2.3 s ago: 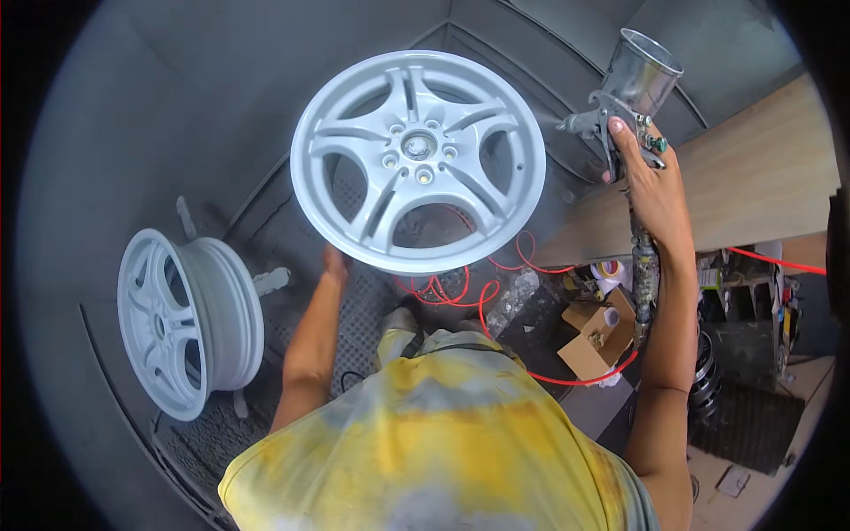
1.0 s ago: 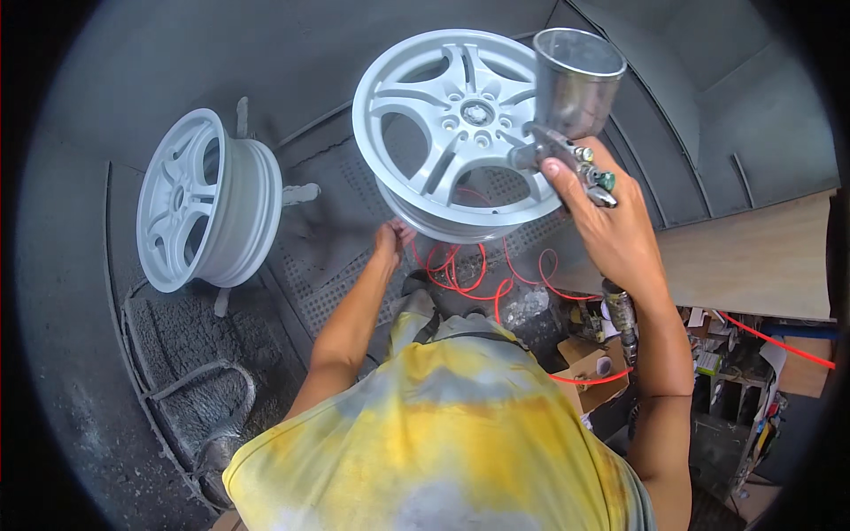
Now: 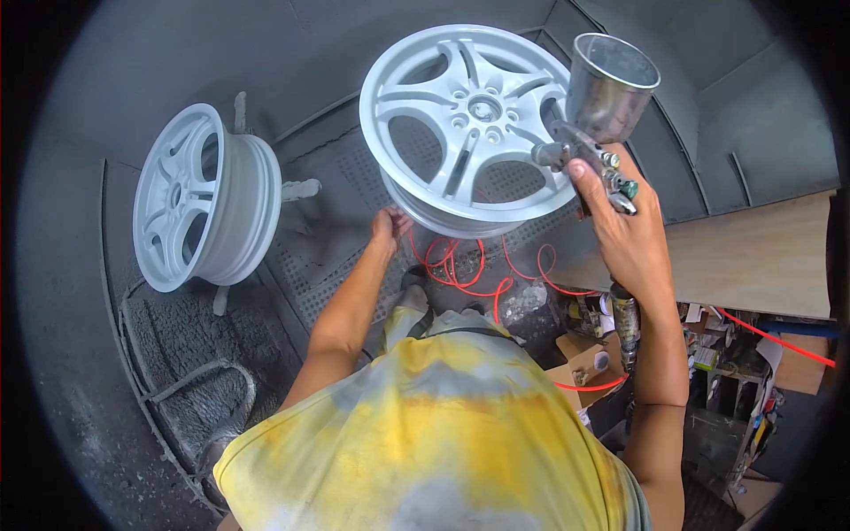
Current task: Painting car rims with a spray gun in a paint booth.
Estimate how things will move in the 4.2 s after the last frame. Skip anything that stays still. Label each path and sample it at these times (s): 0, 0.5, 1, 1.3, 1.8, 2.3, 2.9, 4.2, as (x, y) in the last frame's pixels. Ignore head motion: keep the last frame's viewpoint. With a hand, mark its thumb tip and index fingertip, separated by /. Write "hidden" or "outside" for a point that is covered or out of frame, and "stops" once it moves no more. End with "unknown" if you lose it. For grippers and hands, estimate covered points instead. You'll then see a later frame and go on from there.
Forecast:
metal spray gun with paint cup: (591, 149) (534, 172) (594, 137) (550, 158) (594, 138) (537, 156) (593, 170) (561, 216)
left hand: (397, 214)/(400, 211) (441, 239)/(447, 236) (405, 219)/(410, 216) (439, 236)/(445, 233) (405, 213)/(409, 213) (440, 233)/(444, 235) (425, 228)/(428, 229) (440, 246)/(444, 246)
right hand: (576, 168)/(584, 169) (530, 190)/(533, 189) (583, 154)/(581, 161) (543, 177)/(540, 177) (577, 155)/(580, 161) (532, 177)/(526, 179) (585, 193)/(583, 189) (551, 231)/(557, 224)

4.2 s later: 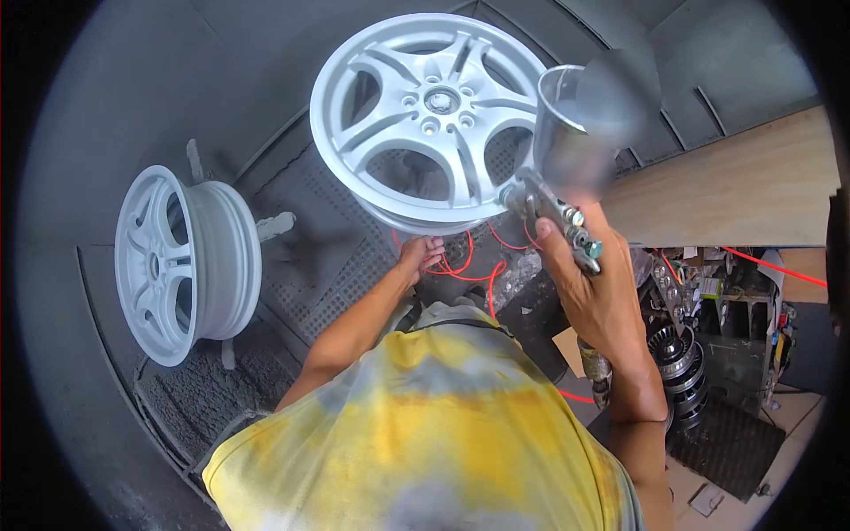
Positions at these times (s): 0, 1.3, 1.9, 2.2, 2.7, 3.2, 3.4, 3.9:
metal spray gun with paint cup: (558, 206) (567, 203) (568, 142) (479, 52) (504, 7) outside (491, 3) (437, 2)
silver-white five-spoke car rim: (436, 119) (436, 115) (437, 115) (440, 116) (439, 116) (423, 103) stops
left hand: (429, 243)/(433, 242) (374, 214)/(377, 214) (342, 167)/(352, 167) (343, 156)/(355, 152) (342, 176)/(353, 175) (378, 214)/(390, 221) (409, 235)/(416, 242) (354, 216)/(359, 219)
right hand: (552, 225)/(554, 213) (561, 231)/(570, 219) (565, 156)/(558, 156) (488, 57)/(487, 73) (491, 10)/(501, 26) outside/(478, 16) (478, 4)/(494, 18) (433, 1)/(445, 23)

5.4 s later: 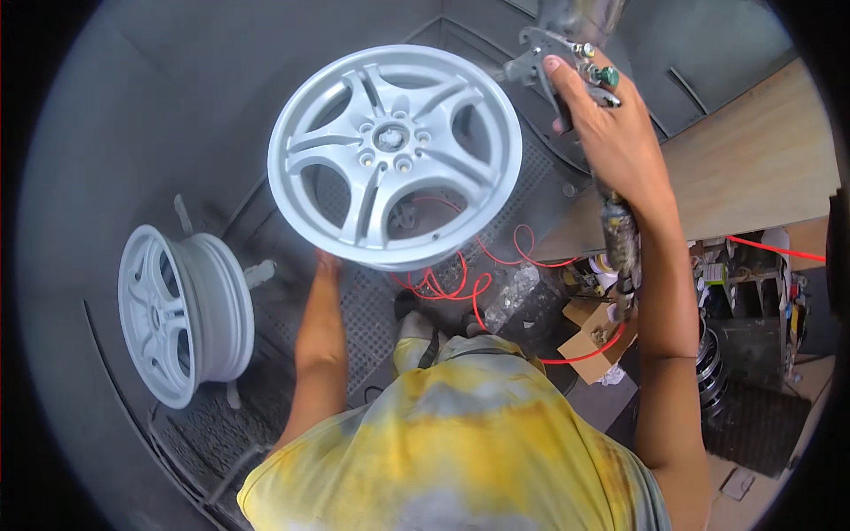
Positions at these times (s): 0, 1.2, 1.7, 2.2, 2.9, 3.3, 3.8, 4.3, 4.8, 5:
metal spray gun with paint cup: (564, 64) (615, 282) (576, 305) (501, 282) (553, 140) (576, 150) (594, 76) (628, 174) (619, 139) (619, 82)
left hand: (322, 227)/(328, 218) (421, 310)/(426, 315) (407, 349)/(414, 353) (395, 316)/(403, 313) (360, 276)/(370, 276) (332, 246)/(343, 241) (352, 244)/(361, 240) (426, 251)/(427, 243) (403, 259)/(407, 253) (322, 223)/(334, 224)
right hand: (556, 65)/(565, 89) (610, 297)/(609, 284) (572, 326)/(579, 303) (506, 318)/(509, 287) (565, 154)/(550, 148) (584, 165)/(574, 164) (599, 95)/(591, 99) (648, 191)/(631, 186) (637, 146)/(621, 149) (622, 116)/(615, 115)

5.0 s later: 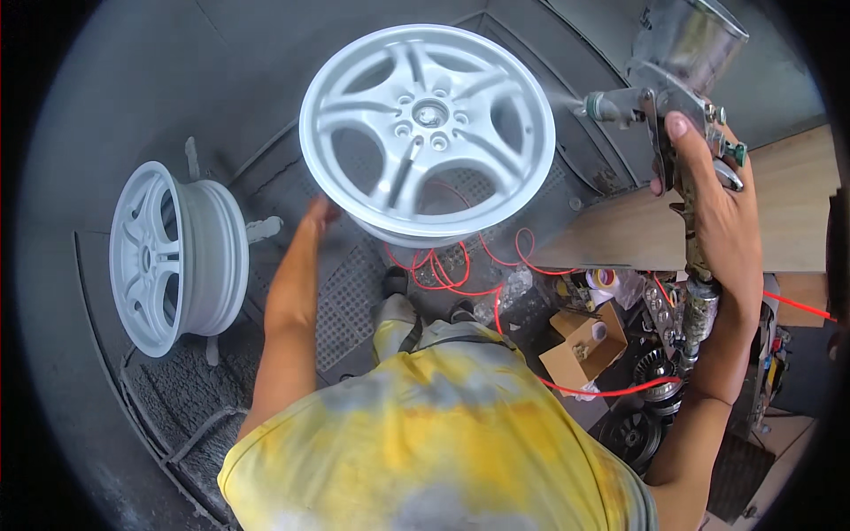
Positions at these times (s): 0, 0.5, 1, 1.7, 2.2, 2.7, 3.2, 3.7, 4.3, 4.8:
metal spray gun with paint cup: (675, 106) (654, 127) (615, 179) (619, 62) (552, 44) (646, 114) (526, 13) (366, 58) outside (573, 3)
left hand: (329, 192)/(342, 195) (345, 224)/(373, 224) (351, 232)/(381, 231) (349, 238)/(378, 234) (357, 240)/(389, 236) (334, 198)/(351, 190) (325, 174)/(341, 167) (396, 249)/(416, 250) (393, 248)/(406, 246) (373, 240)/(378, 238)
right hand: (675, 135)/(662, 134) (650, 142)/(636, 147) (634, 187)/(617, 192) (608, 59)/(615, 77) (559, 52)/(558, 83) (644, 122)/(643, 134) (528, 28)/(526, 47) (364, 71)/(386, 77) (385, 3)/(409, 11) outside/(562, 23)

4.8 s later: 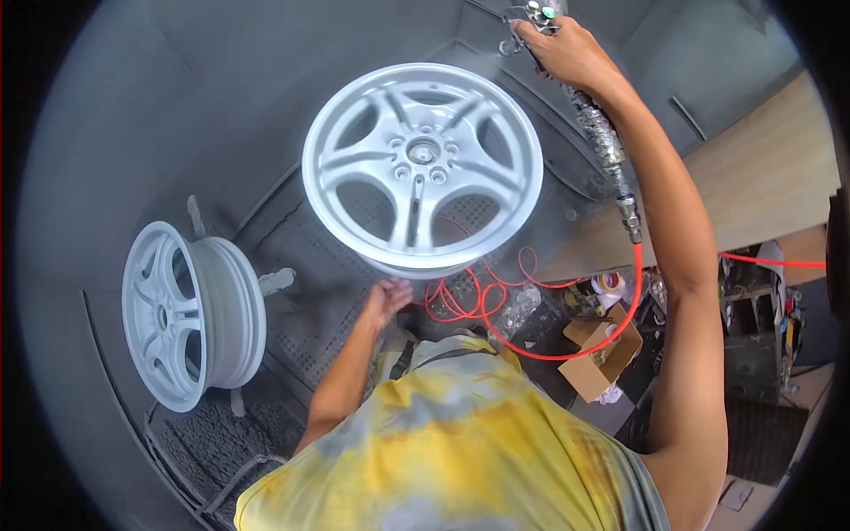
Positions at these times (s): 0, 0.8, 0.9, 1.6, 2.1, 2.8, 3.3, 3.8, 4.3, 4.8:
metal spray gun with paint cup: (542, 29) (653, 205) (654, 231) (611, 316) (489, 297) (494, 47) (665, 173) (687, 245) (607, 250) (227, 526)
silver-white five-spoke car rim: (422, 165) (401, 163) (404, 164) (406, 158) (415, 162) (424, 168) (406, 165) (403, 161) (420, 173) (420, 173)
left hand: (383, 281)/(389, 279) (349, 258)/(354, 254) (384, 271)/(391, 268) (386, 292)/(396, 286) (372, 304)/(384, 299) (365, 266)/(374, 262) (411, 273)/(414, 267) (466, 254)/(466, 244) (538, 308)/(542, 282) (336, 517)/(334, 502)
right hand: (514, 23)/(535, 50) (635, 197)/(635, 205) (633, 230)/(631, 234) (591, 325)/(596, 311) (500, 304)/(502, 284) (486, 22)/(499, 38) (647, 158)/(644, 166) (671, 212)/(650, 212) (585, 205)/(557, 204) outside/(243, 520)

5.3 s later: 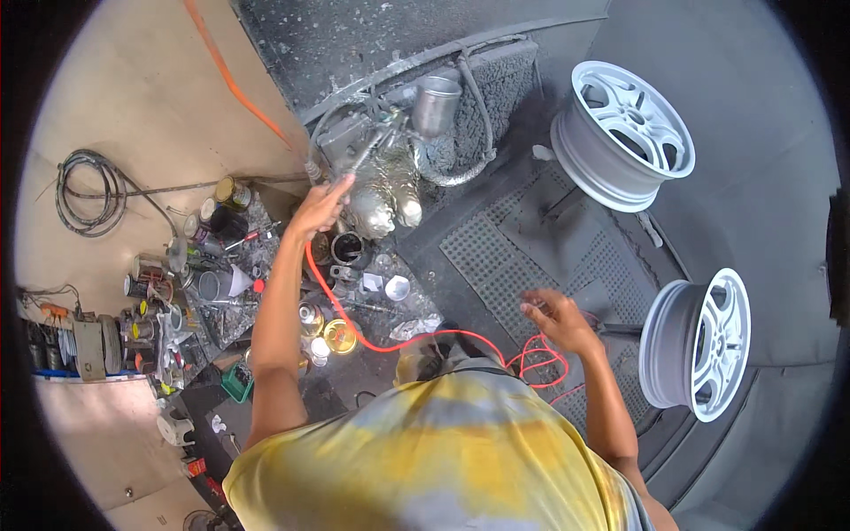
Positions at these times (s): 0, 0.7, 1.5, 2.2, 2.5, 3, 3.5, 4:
metal spray gun with paint cup: (396, 126) (354, 137) (378, 135) hidden hidden hidden hidden hidden
silver-white five-spoke car rim: (622, 134) (622, 134) (622, 134) (610, 149) (604, 149) (617, 139) (673, 111) (757, 172)
left hand: (353, 178)/(347, 203) (318, 178)/(320, 202) (541, 160)/(538, 166) (524, 122)/(522, 128) (522, 127)/(523, 133) (536, 112)/(539, 117) (647, 147)/(645, 149) (775, 281)/(765, 287)
right hand: (525, 311)/(527, 297) (545, 337)/(548, 329) (602, 316)/(600, 319) (650, 224)/(645, 230) (636, 211)/(630, 217) (645, 192)/(635, 198) (696, 159)/(702, 158) (534, 108)/(586, 74)

